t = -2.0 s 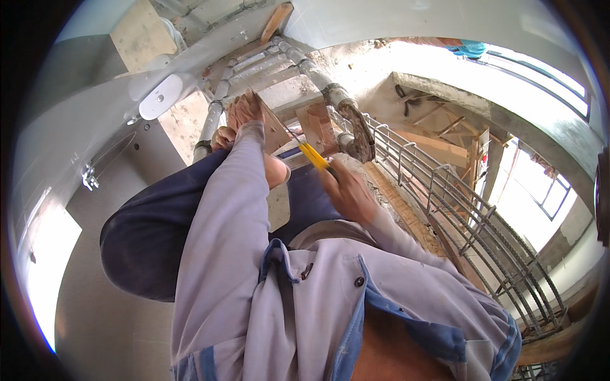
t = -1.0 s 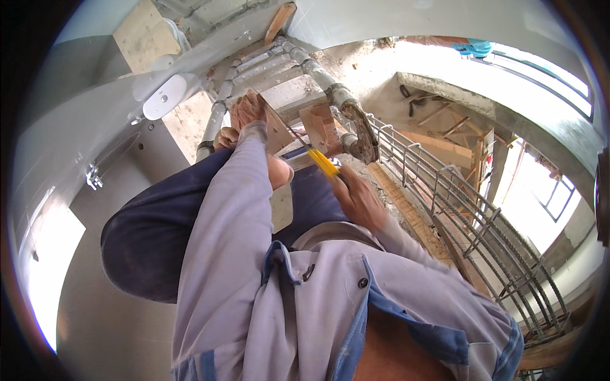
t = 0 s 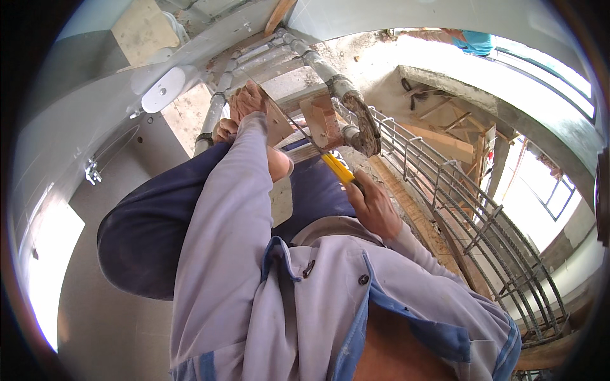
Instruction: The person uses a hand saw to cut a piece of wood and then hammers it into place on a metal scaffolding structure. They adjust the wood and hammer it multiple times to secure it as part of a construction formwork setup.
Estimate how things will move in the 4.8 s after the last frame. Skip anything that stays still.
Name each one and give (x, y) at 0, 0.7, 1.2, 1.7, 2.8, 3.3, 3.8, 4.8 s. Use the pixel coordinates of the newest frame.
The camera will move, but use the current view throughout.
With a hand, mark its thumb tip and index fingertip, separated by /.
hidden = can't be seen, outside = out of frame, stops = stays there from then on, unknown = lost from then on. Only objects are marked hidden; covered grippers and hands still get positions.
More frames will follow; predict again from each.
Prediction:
hand saw with yellow and black handle: (320, 152) (289, 118) (283, 110) (294, 121) (305, 130) (300, 127) (324, 148) (301, 127)
right hand: (343, 181)/(345, 176) (316, 149)/(319, 144) (306, 139)/(310, 138) (315, 154)/(318, 151) (328, 160)/(329, 157) (321, 158)/(321, 154) (346, 182)/(348, 183) (321, 156)/(319, 149)

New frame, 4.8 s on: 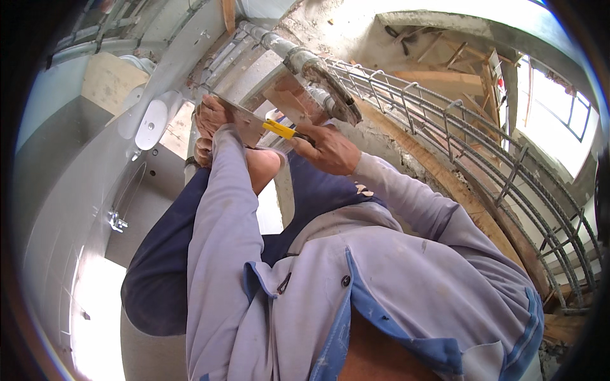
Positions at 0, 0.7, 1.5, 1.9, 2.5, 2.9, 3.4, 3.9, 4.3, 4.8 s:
hand saw with yellow and black handle: (264, 122) (288, 100) (360, 184) (360, 184) (360, 184) (360, 184) (360, 184) (360, 184) hidden hidden
pale plywood piece: (243, 125) (216, 115) (453, 145) (551, 295) (525, 351) (563, 324) hidden hidden hidden hidden
left hand: (207, 94)/(209, 102) (176, 96)/(186, 102) (461, 30)/(469, 59) unknown
right hand: (297, 143)/(297, 135) (317, 154)/(320, 136) (437, 240)/(478, 239) (523, 334)/(533, 347) (503, 368)/(504, 377) (539, 344)/(540, 355) (558, 328)/(561, 340) unknown

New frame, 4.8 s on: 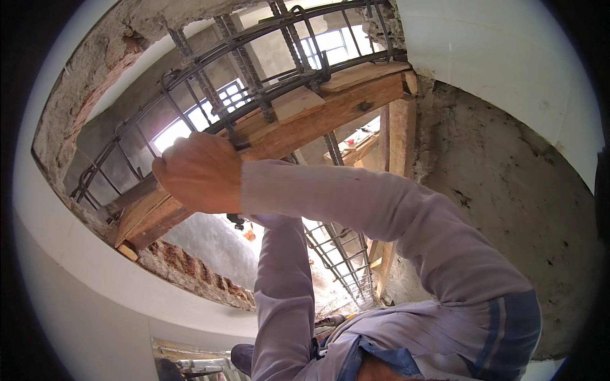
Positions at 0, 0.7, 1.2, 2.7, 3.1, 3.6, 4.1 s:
hatchet hammer with dark handle: (143, 189) (342, 147) (336, 148) (338, 137) (344, 150) (338, 139) (344, 151)
right hand: (182, 179)/(183, 170) (355, 177)/(352, 178) (344, 170)/(348, 167) (350, 161)/(352, 161) (348, 169)/(351, 166) (346, 162)/(349, 160) (345, 168)/(349, 165)

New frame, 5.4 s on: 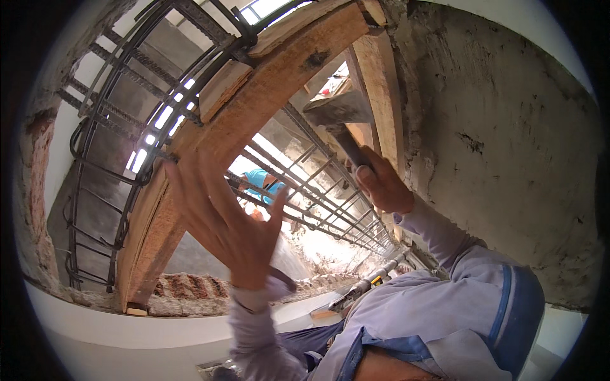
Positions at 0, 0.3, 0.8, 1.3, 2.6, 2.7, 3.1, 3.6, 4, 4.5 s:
hatchet hammer with dark handle: (347, 140) (325, 155) (323, 147) (336, 113) (341, 118) (345, 111) (346, 116) (326, 130) (333, 127) (326, 117)
left hand: (276, 181)/(209, 155) (230, 148)/(201, 98) (233, 137)/(204, 99) (232, 145)/(207, 106) (225, 130)/(212, 120) (225, 128)/(213, 121) (224, 139)/(206, 114) (211, 157)/(196, 112) (220, 155)/(199, 113) (244, 177)/(205, 151)
right hand: (357, 170)/(352, 166) (343, 165)/(322, 185) (343, 161)/(319, 188) (345, 158)/(342, 146) (306, 124)/(300, 99) (314, 119)/(308, 96) (311, 123)/(312, 125) (297, 135)/(288, 118) (300, 132)/(291, 117) (292, 127)/(288, 126)

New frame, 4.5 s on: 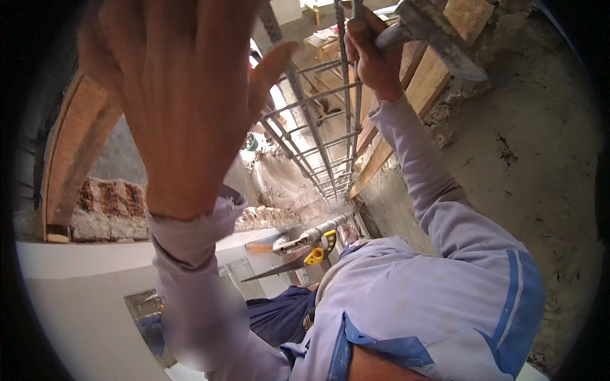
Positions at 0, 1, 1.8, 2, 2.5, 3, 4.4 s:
hand saw with yellow and black handle: (298, 262) (294, 261) (300, 260) (302, 258) (310, 256) (313, 258) (201, 234)
hatchet hammer with dark handle: (396, 35) (412, 18) (417, 20) (418, 21) (433, 35) (430, 34) (388, 29)
left hand: (283, 34)/outside (335, 267)/(328, 250) (339, 259)/(332, 252) (336, 248)/(327, 246) (316, 245)/(319, 250) (320, 257)/(324, 257) (272, 362)/(202, 336)
right hand: (350, 23)/(341, 22) (369, 10)/(365, 3) unknown

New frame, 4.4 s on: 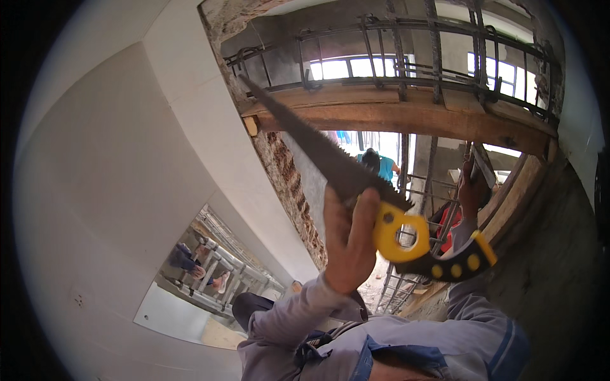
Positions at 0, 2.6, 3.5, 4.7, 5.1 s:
hatchet hammer with dark handle: (479, 170) (490, 164) (490, 166) (487, 165) (482, 171)
reddish-brown plywood offcut: hidden (347, 272) (334, 321) (344, 272) (350, 289)
left hand: (371, 201)/(361, 180) (319, 183)/(303, 162) (329, 320)/(331, 319) (329, 279)/(335, 279) (347, 291)/(345, 297)
right hand: (464, 165)/(467, 157) (472, 157)/(472, 155) (473, 159)/(473, 167) (468, 159)/(466, 167) (472, 153)/(470, 166)

